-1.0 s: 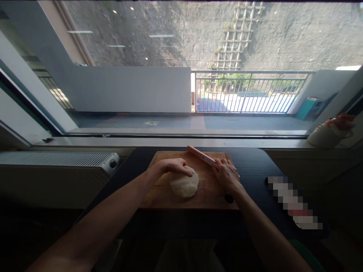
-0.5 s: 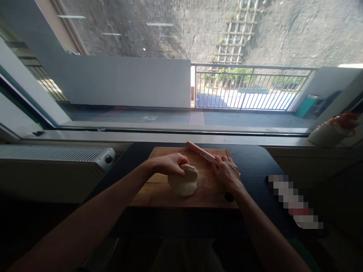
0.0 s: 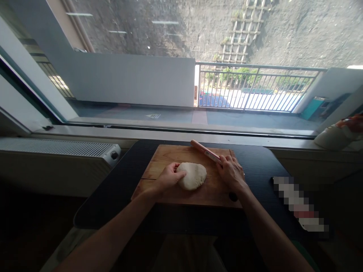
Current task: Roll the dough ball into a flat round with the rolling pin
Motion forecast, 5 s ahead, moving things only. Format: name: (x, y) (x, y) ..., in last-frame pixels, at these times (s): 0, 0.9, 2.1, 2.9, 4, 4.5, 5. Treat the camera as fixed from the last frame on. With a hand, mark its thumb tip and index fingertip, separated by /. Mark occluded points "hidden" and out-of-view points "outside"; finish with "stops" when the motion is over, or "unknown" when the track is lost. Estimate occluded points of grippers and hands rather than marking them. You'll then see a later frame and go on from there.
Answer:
wooden rolling pin with red label: (212, 155) (192, 167) (191, 167) (191, 168) (192, 166) (191, 168) (191, 173)
left hand: (190, 170)/(187, 164) (182, 158)/(180, 152) (183, 156)/(180, 150) (183, 156)/(179, 149) (183, 154)/(179, 148) (184, 157)/(179, 150) (185, 160)/(180, 151)
right hand: (219, 163)/(220, 158) (202, 158)/(202, 156) (202, 162)/(204, 158) (203, 162)/(204, 159) (203, 161)/(203, 159) (201, 163)/(204, 157) (200, 166)/(203, 158)

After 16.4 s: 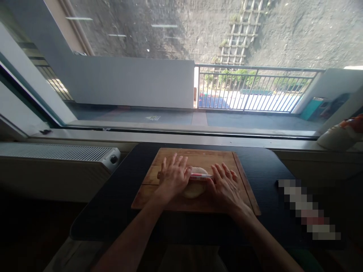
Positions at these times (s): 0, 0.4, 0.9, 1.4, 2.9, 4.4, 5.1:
wooden rolling pin with red label: (199, 177) (196, 165) (224, 155) (225, 154) (192, 171) (191, 172) (191, 167)
left hand: (191, 165)/(189, 155) (189, 148)/(189, 145) (194, 168)/(194, 168) (203, 170)/(198, 168) (180, 161)/(179, 157) (181, 164)/(177, 156) (182, 155)/(178, 149)
right hand: (209, 175)/(212, 164) (210, 159)/(211, 160) (228, 163)/(229, 161) (229, 163)/(231, 160) (207, 178)/(204, 173) (204, 163)/(206, 160) (206, 153)/(208, 154)

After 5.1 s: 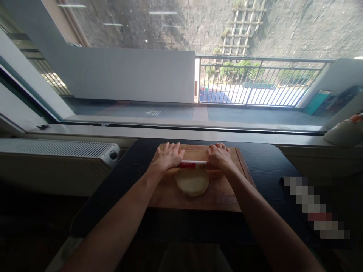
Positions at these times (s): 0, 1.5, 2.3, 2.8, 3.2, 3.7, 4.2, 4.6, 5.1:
wooden rolling pin with red label: (192, 164) (192, 169) (191, 174) (191, 168) (191, 171) (192, 167) stops
left hand: (183, 151)/(178, 145) (182, 157)/(179, 149) (181, 164)/(178, 153) (182, 158)/(178, 149) (182, 160)/(178, 150) (182, 157)/(177, 148) (184, 154)/(178, 146) (183, 156)/(178, 148) (183, 153)/(177, 146)
right hand: (208, 150)/(210, 150) (208, 157)/(207, 154) (206, 164)/(207, 160) (206, 159)/(207, 156) (205, 161)/(207, 158) (204, 158)/(206, 155) (205, 156)/(206, 155) (205, 157)/(206, 156) (204, 154)/(205, 154)

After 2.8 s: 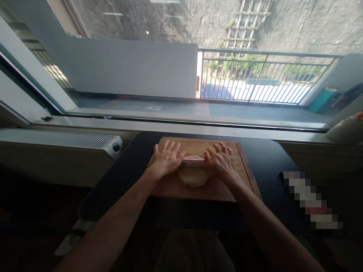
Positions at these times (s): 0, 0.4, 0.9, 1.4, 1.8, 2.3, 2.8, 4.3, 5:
wooden rolling pin with red label: (192, 162) (192, 166) (193, 162) (193, 161) (192, 161) (192, 160) (192, 161) (189, 171) (191, 165)
left hand: (183, 153)/(179, 145) (183, 154)/(179, 145) (184, 152)/(179, 144) (185, 149)/(179, 142) (184, 151)/(179, 143) (184, 148)/(178, 142) (184, 148)/(179, 142) (178, 167)/(177, 164) (190, 150)/(185, 144)
right hand: (206, 154)/(207, 152) (206, 156)/(207, 153) (205, 153)/(207, 150) (206, 151)/(207, 151) (205, 152)/(206, 152) (205, 149)/(206, 150) (205, 151)/(207, 152) (208, 155)/(207, 159) (205, 152)/(206, 149)

